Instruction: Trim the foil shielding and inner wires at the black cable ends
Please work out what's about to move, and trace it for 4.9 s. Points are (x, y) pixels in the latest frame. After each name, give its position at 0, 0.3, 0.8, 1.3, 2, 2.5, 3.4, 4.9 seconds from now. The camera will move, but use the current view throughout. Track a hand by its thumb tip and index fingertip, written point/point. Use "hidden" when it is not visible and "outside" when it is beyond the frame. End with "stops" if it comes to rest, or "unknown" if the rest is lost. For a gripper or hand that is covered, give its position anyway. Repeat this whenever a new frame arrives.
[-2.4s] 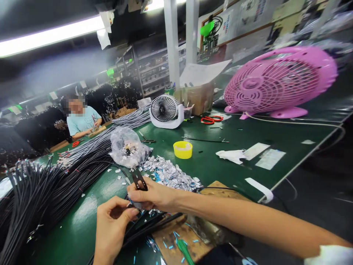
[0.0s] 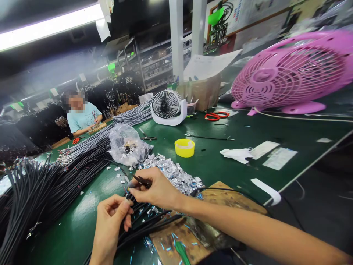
black thread snips: (143, 182) (144, 219) (143, 183) (141, 194) (142, 185) (143, 191) (145, 189) (140, 176)
black cable: (126, 199) (123, 200) (124, 199) (123, 204) (122, 202) (118, 202) (120, 200) (128, 203)
left hand: (129, 197)/(133, 205) (123, 195)/(128, 201) (126, 198)/(129, 205) (132, 200)/(130, 212) (124, 201)/(125, 210) (117, 200)/(123, 208) (119, 198)/(119, 199) (130, 199)/(133, 212)
right hand: (132, 187)/(135, 193) (132, 204)/(130, 210) (131, 190)/(135, 199) (134, 192)/(134, 198) (126, 186)/(128, 192) (127, 189)/(128, 200) (128, 185)/(130, 198) (126, 187)/(143, 195)

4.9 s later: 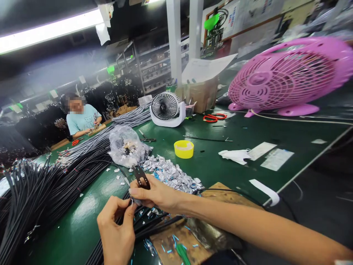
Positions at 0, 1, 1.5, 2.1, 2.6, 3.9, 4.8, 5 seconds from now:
black thread snips: (141, 178) (147, 190) (141, 177) (145, 192) (147, 178) (147, 174) (146, 187) (148, 190)
black cable: (129, 205) (129, 202) (130, 199) (129, 199) (131, 199) hidden (129, 197) (131, 198)
left hand: (130, 201)/(133, 214) (133, 202)/(134, 214) (132, 199)/(139, 208) (129, 197)/(136, 213) (134, 199)/(137, 209) (152, 204)/(150, 207) (129, 199)/(132, 208) (132, 200)/(135, 209)
right hand: (127, 189)/(144, 197) (137, 191)/(136, 197) (136, 192)/(141, 197) (137, 196)/(141, 203) (131, 198)/(132, 188) (135, 177)/(130, 176) (132, 188)/(138, 196) (135, 190)/(141, 200)

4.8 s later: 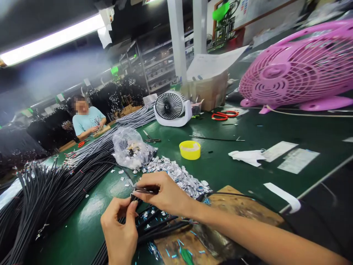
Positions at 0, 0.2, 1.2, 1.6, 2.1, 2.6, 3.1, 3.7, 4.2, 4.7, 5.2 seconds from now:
black thread snips: (148, 190) (149, 193) (150, 191) (150, 193) (147, 194) (149, 195) (153, 197) (151, 190) (154, 196) (148, 190) (146, 179)
black cable: (131, 199) (132, 200) (133, 200) (128, 198) (127, 198) (128, 200) (133, 210) (139, 204) (138, 201) (131, 198) (134, 205)
left hand: (131, 201)/(134, 210) (134, 202)/(137, 211) (131, 199)/(138, 217) (125, 195)/(132, 208) (125, 197)/(133, 207) (129, 200)/(132, 206) (132, 205)/(132, 233) (141, 202)/(146, 217) (144, 204)/(147, 210) (130, 198)/(134, 202) (134, 204)/(135, 215)
right hand: (134, 191)/(140, 198) (137, 193)/(143, 202) (138, 190)/(134, 193) (134, 198)/(129, 191) (133, 193)/(133, 197) (133, 193)/(133, 197) (137, 199)/(135, 204) (143, 194)/(143, 201) (144, 195)/(147, 203) (136, 189)/(134, 196) (137, 196)/(146, 199)

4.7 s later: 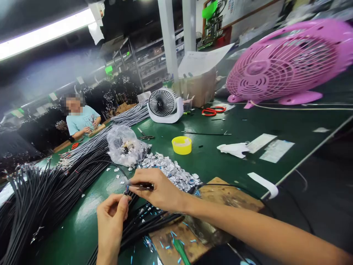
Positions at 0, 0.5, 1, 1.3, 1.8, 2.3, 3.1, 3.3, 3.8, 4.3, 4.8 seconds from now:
black thread snips: (142, 186) (140, 176) (143, 191) (141, 186) (142, 192) (143, 192) (145, 193) (142, 190) (143, 199) (145, 185) (144, 177)
black cable: (126, 196) (129, 202) (123, 202) (119, 201) (119, 201) (119, 201) (122, 201) (127, 202) (133, 203) (131, 198) (132, 201)
left hand: (126, 195)/(130, 199) (129, 201)/(130, 211) (122, 200)/(127, 207) (118, 200)/(122, 207) (116, 200)/(120, 207) (117, 201)/(122, 205) (119, 198)/(128, 217) (128, 201)/(131, 211) (134, 200)/(137, 205) (135, 201)/(133, 212) (136, 200)/(134, 215)
right hand: (130, 186)/(129, 193) (132, 192)/(141, 196) (126, 196)/(143, 204) (129, 183)/(125, 188) (128, 193)/(125, 197) (128, 194)/(127, 201) (128, 193)/(129, 199) (127, 196)/(131, 196) (134, 193)/(144, 201) (133, 180)/(147, 188) (128, 187)/(147, 193)

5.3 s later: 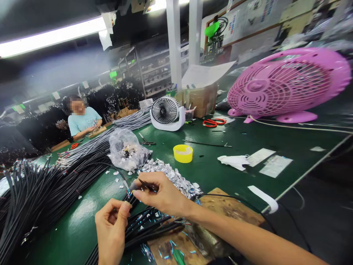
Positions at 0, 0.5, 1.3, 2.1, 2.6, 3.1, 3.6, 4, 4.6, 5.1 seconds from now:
black thread snips: (148, 186) (151, 196) (153, 193) (151, 193) (150, 189) (151, 194) (151, 191) (147, 187) (152, 199) (148, 191)
black cable: (127, 200) (129, 200) (129, 202) (128, 201) (131, 204) (133, 204) (135, 206) (133, 205) (130, 200) (130, 203)
left hand: (128, 201)/(132, 214) (128, 199)/(133, 217) (131, 203)/(131, 217) (125, 202)/(129, 217) (125, 205)/(133, 218) (135, 204)/(139, 208) (133, 204)/(142, 221) (133, 202)/(141, 220) (128, 202)/(135, 212) (129, 202)/(131, 213)
right hand: (134, 190)/(142, 199) (137, 195)/(136, 199) (136, 193)/(140, 198) (136, 193)/(140, 202) (135, 190)/(146, 201) (140, 194)/(142, 204) (137, 193)/(143, 201) (130, 189)/(141, 196) (137, 198)/(145, 206) (131, 193)/(137, 198)

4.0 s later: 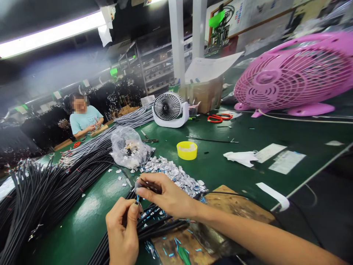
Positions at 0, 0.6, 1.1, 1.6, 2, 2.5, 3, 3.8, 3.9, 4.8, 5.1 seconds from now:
black thread snips: (150, 185) (155, 198) (151, 190) (150, 192) (151, 194) stops
black cable: (136, 204) (133, 199) (132, 202) (128, 204) (126, 203) (125, 200) (123, 204) (126, 202) (126, 203) (125, 203) (128, 201)
left hand: (136, 201)/(144, 219) (130, 201)/(138, 211) (132, 201)/(134, 212) (124, 205)/(132, 210) (122, 204)/(130, 208) (129, 202)/(133, 215) (129, 203)/(127, 215) (128, 202)/(131, 212) (127, 201)/(132, 211) (126, 202)/(131, 212) (126, 204)/(132, 208)
right hand: (133, 189)/(144, 195) (140, 197)/(149, 205) (134, 193)/(140, 197) (133, 190)/(132, 197) (133, 192)/(136, 203) (139, 196)/(137, 199) (137, 195)/(135, 199) (136, 194)/(135, 202) (136, 193)/(134, 201) (135, 195)/(134, 203) (136, 192)/(134, 198)

